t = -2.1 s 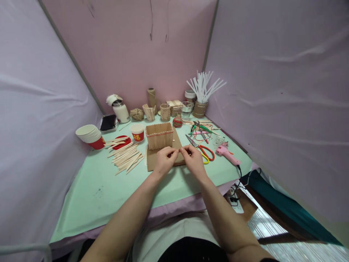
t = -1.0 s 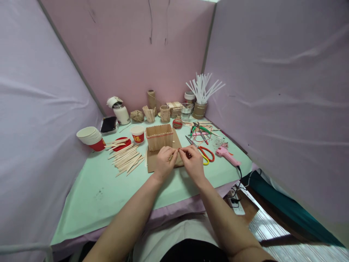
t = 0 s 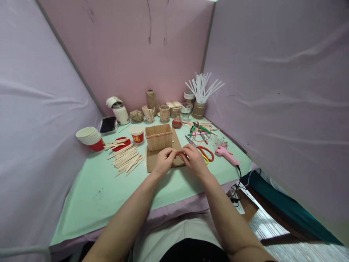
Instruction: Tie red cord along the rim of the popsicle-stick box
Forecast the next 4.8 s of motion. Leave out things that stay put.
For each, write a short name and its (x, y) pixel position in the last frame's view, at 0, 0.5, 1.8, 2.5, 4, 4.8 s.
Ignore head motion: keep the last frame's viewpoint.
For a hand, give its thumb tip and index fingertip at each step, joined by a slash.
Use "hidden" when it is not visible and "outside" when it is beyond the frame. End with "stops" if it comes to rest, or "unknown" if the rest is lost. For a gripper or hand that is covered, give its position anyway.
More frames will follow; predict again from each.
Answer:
right hand: (181, 153)/(178, 154) (180, 155)/(177, 156) (185, 151)/(183, 152) (183, 152)/(181, 153) (189, 147)/(186, 148) (183, 152)/(182, 152)

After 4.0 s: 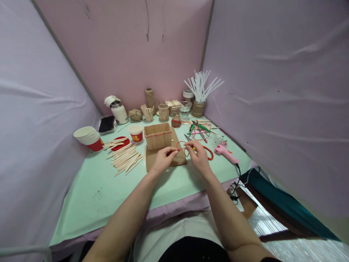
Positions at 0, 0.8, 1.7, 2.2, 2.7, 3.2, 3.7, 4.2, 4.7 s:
right hand: (188, 146)/(185, 147) (182, 151)/(180, 151) (185, 150)/(184, 151) (183, 149)/(182, 151) (183, 148)/(183, 152) (182, 148)/(181, 152) (181, 149)/(181, 149) (180, 149)/(177, 148) (180, 151)/(178, 150)

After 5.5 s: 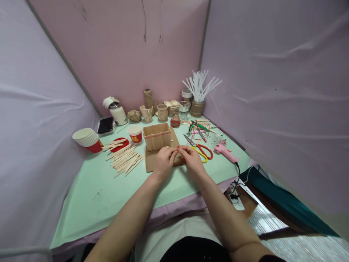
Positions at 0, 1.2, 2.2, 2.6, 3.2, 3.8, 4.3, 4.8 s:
right hand: (179, 148)/(179, 149) (181, 150)/(181, 148) (186, 145)/(184, 147) (182, 147)/(186, 153) (185, 145)/(185, 150) (182, 150)/(180, 151) (194, 147)/(193, 149) (198, 147)/(196, 145)

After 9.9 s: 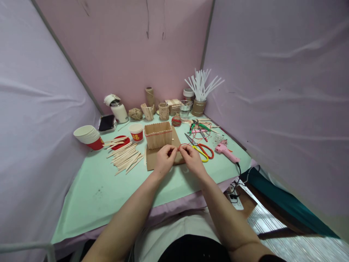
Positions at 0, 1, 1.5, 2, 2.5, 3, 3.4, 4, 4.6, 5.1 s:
length of red cord: (179, 148) (180, 147) (174, 154) (178, 149) (178, 150) (175, 152) (179, 149) stops

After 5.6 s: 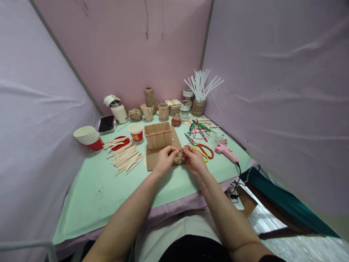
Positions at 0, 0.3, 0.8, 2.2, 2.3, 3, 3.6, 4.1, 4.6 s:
right hand: (184, 147)/(185, 151) (185, 146)/(185, 151) (182, 150)/(182, 146) (185, 146)/(184, 148) (187, 144)/(185, 145) (189, 146)/(188, 151) (193, 147)/(192, 150) (181, 148)/(181, 151) (182, 150)/(182, 152)

